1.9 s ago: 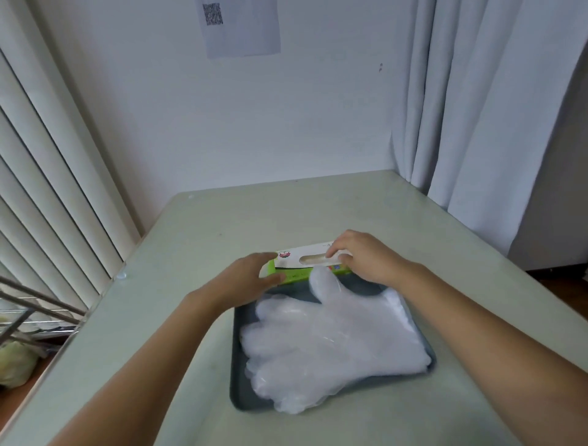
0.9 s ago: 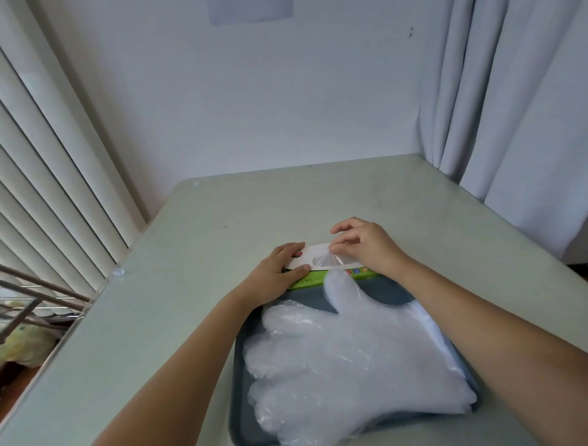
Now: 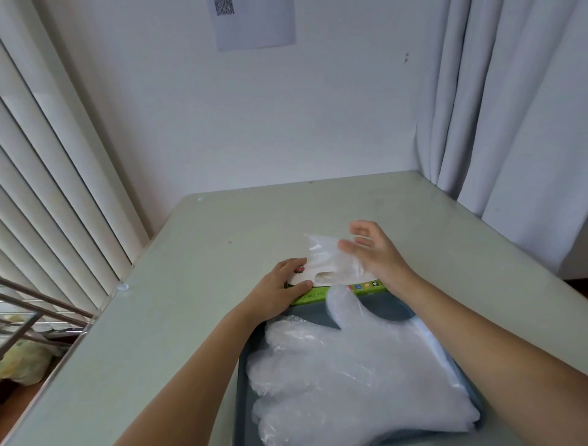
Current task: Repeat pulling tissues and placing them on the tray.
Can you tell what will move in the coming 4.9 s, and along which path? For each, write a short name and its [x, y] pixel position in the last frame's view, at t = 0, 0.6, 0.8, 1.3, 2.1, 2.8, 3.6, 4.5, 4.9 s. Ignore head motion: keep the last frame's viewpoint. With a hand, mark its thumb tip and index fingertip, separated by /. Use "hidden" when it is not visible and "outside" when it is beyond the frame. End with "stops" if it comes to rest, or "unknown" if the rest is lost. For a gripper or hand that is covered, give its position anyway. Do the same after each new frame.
clear plastic glove: [333, 257] [326, 249] [328, 255] [337, 260] [372, 246] [442, 199] [366, 404] [356, 400] [364, 382]
left hand: [309, 281]/[307, 259] [310, 281]/[302, 260] [309, 253]/[306, 269] [322, 252]/[314, 263] [344, 280]/[346, 270] [408, 234]/[377, 227] [306, 354]/[301, 370] [314, 342]/[308, 316] [355, 408]/[361, 410]
right hand: [338, 242]/[346, 228] [322, 235]/[329, 236] [318, 247]/[349, 247] [337, 248]/[340, 247] [375, 218]/[379, 233] [498, 141]/[476, 108] [430, 338]/[441, 361] [381, 344]/[412, 353] [406, 310]/[410, 333]

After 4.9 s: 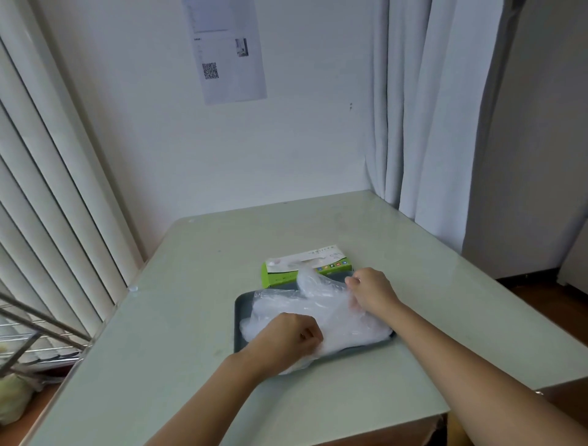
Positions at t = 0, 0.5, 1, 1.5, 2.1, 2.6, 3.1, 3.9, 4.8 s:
clear plastic glove: [317, 313] [321, 319] [327, 317] [312, 324] stops
clear plastic glove: hidden hidden hidden hidden hidden hidden [273, 248] [289, 203] [327, 241]
left hand: [314, 337]/[319, 339] [334, 322]/[329, 287] [337, 321]/[323, 288] [333, 334]/[327, 295] [315, 346]/[287, 298] [286, 313]/[269, 297] [267, 272]/[253, 262] [256, 222]/[269, 214] [296, 215]/[299, 227]
right hand: [351, 279]/[354, 294] [347, 287]/[356, 296] [349, 287]/[359, 294] [307, 293]/[305, 285] [314, 334]/[318, 293] [306, 292]/[325, 292] [278, 260]/[282, 262] [307, 161]/[291, 168] [338, 292]/[333, 280]

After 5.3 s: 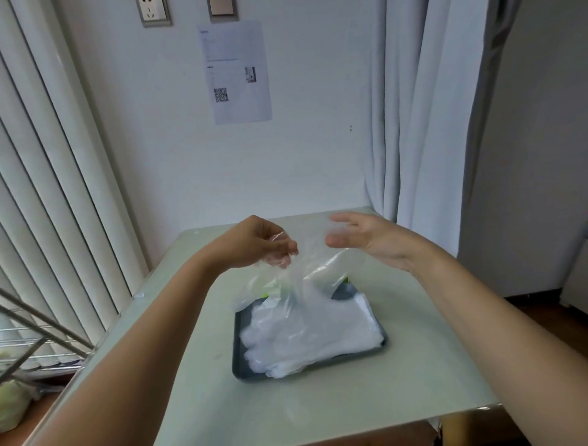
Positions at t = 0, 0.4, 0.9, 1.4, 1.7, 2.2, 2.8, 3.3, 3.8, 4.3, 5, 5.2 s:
clear plastic glove: [301, 271] [311, 290] [310, 328] [308, 328] [325, 333] [328, 332] [311, 336] stops
left hand: [297, 245]/[291, 256] [285, 289]/[285, 295] [285, 313]/[280, 315] [286, 292]/[280, 281] [319, 319]/[324, 298] [317, 330]/[322, 307] [308, 349]/[290, 310] [325, 318]/[328, 308] [317, 311]/[300, 280] [270, 288]/[261, 271] [283, 289]/[275, 269] [282, 292]/[274, 270]
right hand: [324, 244]/[324, 223] [329, 247]/[327, 256] [356, 312]/[356, 319] [352, 318]/[362, 314] [354, 317]/[359, 317] [345, 289]/[338, 280] [326, 348]/[332, 307] [324, 350]/[334, 304] [324, 349]/[339, 303] [326, 299]/[333, 299] [292, 278]/[288, 279] [290, 277]/[293, 281]

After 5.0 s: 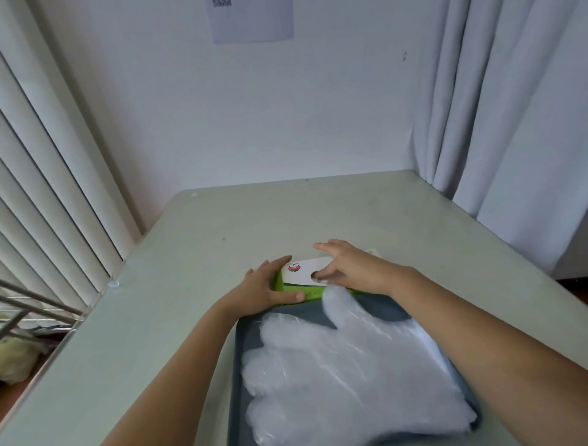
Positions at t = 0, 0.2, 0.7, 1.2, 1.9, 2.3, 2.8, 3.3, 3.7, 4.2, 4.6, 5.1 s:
clear plastic glove: hidden hidden [331, 271] [339, 259] [366, 207] [385, 250] [422, 312] [458, 355] [416, 338] [407, 442] [350, 440] [357, 377]
left hand: [306, 297]/[293, 258] [303, 300]/[291, 259] [305, 300]/[293, 260] [305, 299]/[293, 259] [304, 286]/[284, 255] [374, 253]/[372, 253] [396, 285]/[408, 289] [431, 310]/[409, 291] [408, 260]/[415, 286] [433, 336]/[425, 349] [328, 271]/[324, 302] [332, 308]/[346, 331]
right hand: [318, 278]/[310, 276] [315, 276]/[318, 279] [331, 261]/[328, 260] [334, 239]/[339, 242] [392, 171]/[380, 166] [432, 201]/[388, 190] [487, 276]/[419, 248] [521, 314]/[455, 278] [498, 320]/[447, 273] [419, 311]/[400, 283] [468, 421]/[414, 322] [411, 278]/[402, 300]

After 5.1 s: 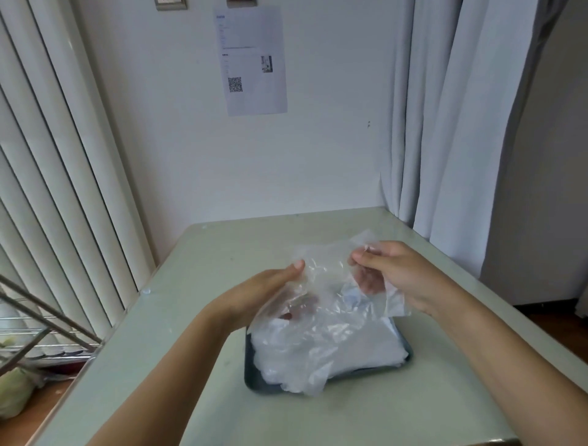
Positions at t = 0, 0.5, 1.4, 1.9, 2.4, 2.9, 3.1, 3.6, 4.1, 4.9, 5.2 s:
clear plastic glove: [323, 305] [339, 326] [319, 339] [337, 338] [337, 338] [335, 337] [334, 338] [325, 340] stops
left hand: [309, 265]/[318, 283] [317, 318]/[318, 327] [279, 308]/[280, 313] [338, 351]/[335, 321] [339, 354]/[338, 321] [337, 337]/[328, 305] [338, 346]/[328, 311] [337, 349]/[325, 311] [317, 365]/[287, 314] [285, 289]/[284, 273] [289, 294]/[284, 272]
right hand: [353, 254]/[348, 266] [355, 268]/[348, 276] [372, 318]/[372, 328] [365, 317]/[369, 325] [327, 313]/[329, 300] [334, 303]/[332, 297] [335, 297]/[333, 293] [327, 329]/[324, 303] [323, 339]/[329, 306] [316, 280]/[310, 280] [311, 280]/[310, 284]

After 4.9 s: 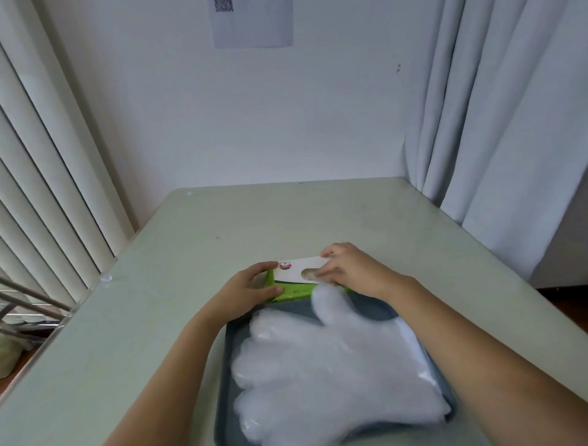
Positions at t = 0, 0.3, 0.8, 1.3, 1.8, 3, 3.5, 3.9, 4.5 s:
clear plastic glove: hidden hidden [319, 272] [329, 239] [336, 245] [277, 340] [323, 352] [324, 361] [329, 361]
left hand: [281, 287]/[281, 264] [285, 293]/[280, 261] [284, 293]/[284, 264] [284, 294]/[289, 268] [289, 237]/[301, 240] [260, 260]/[251, 273] [275, 317]/[278, 325] [309, 311]/[292, 320] [321, 321]/[302, 319]
right hand: [321, 274]/[313, 273] [314, 273]/[314, 277] [320, 265]/[317, 266] [341, 215]/[339, 214] [351, 206]/[345, 208] [290, 250]/[293, 260] [364, 262]/[371, 279] [392, 368]/[398, 377] [411, 350]/[416, 369]

